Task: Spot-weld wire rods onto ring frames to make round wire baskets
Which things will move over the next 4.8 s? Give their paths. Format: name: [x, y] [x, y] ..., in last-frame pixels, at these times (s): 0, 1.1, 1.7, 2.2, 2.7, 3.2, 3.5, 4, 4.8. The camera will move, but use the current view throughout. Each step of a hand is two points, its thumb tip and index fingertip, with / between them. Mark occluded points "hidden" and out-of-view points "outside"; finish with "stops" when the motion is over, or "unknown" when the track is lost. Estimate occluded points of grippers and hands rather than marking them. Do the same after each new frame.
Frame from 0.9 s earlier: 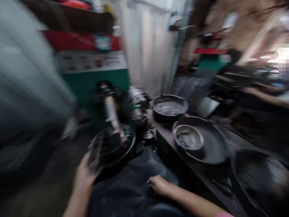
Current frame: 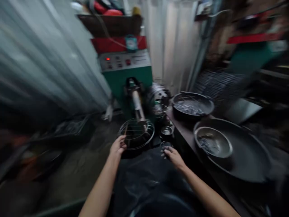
left hand: [123, 136]/[121, 139] [127, 134]/[121, 135] [128, 133]/[122, 137] [123, 132]/[123, 137] [125, 130]/[121, 135] unknown
right hand: [162, 150]/[161, 149] [143, 139]/[143, 139] [143, 136]/[142, 136] [153, 138]/[151, 137] [167, 156]/[165, 154] [161, 147]/[161, 146] [143, 141]/[142, 142] [144, 139]/[144, 140] [142, 135]/[142, 136]

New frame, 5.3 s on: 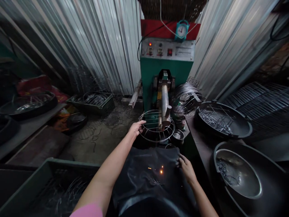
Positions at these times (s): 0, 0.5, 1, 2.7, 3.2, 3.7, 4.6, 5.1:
short wire rod: hidden hidden hidden hidden [168, 175] [171, 172] [161, 140] [162, 139]
right hand: [179, 157]/[177, 154] [171, 148]/[169, 147] [161, 141]/[159, 140] [159, 186]/[158, 182] [168, 180]/[168, 179] [173, 175]/[170, 173] [161, 140]/[160, 140] [162, 138]/[161, 138]

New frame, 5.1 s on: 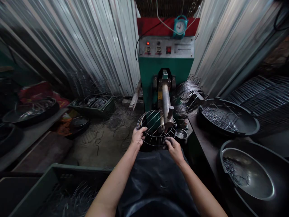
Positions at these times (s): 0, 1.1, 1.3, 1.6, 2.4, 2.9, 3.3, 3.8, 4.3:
round wire basket: [157, 128] [158, 128] [159, 127] [163, 132] [161, 142] stops
left hand: [147, 128]/[143, 127] [145, 124]/[140, 123] [161, 127]/[157, 120] [164, 131]/[163, 119] [160, 146]/[155, 136] [161, 144]/[155, 137] [162, 145]/[157, 139] [161, 144]/[158, 140] [160, 138]/[160, 140]
right hand: [165, 140]/[164, 140] [171, 142]/[170, 137] [178, 155]/[177, 152] [185, 140]/[182, 137] [171, 141]/[169, 140] [170, 135]/[168, 135] [171, 142]/[171, 142] [169, 143]/[169, 143] [167, 135]/[167, 136]

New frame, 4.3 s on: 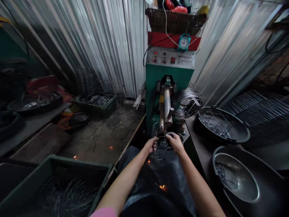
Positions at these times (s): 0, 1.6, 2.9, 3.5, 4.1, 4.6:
right hand: [166, 134]/[165, 136] [166, 139]/[165, 139] [167, 141]/[166, 141] [169, 142]/[169, 144] [170, 145]/[169, 145] [168, 136]/[167, 137]

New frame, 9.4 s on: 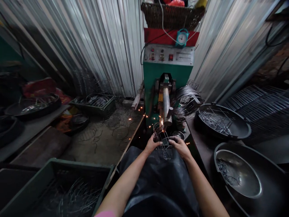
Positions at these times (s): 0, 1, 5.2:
left hand: [161, 143]/[157, 133] [158, 139]/[155, 134] [79, 201]/[78, 202]

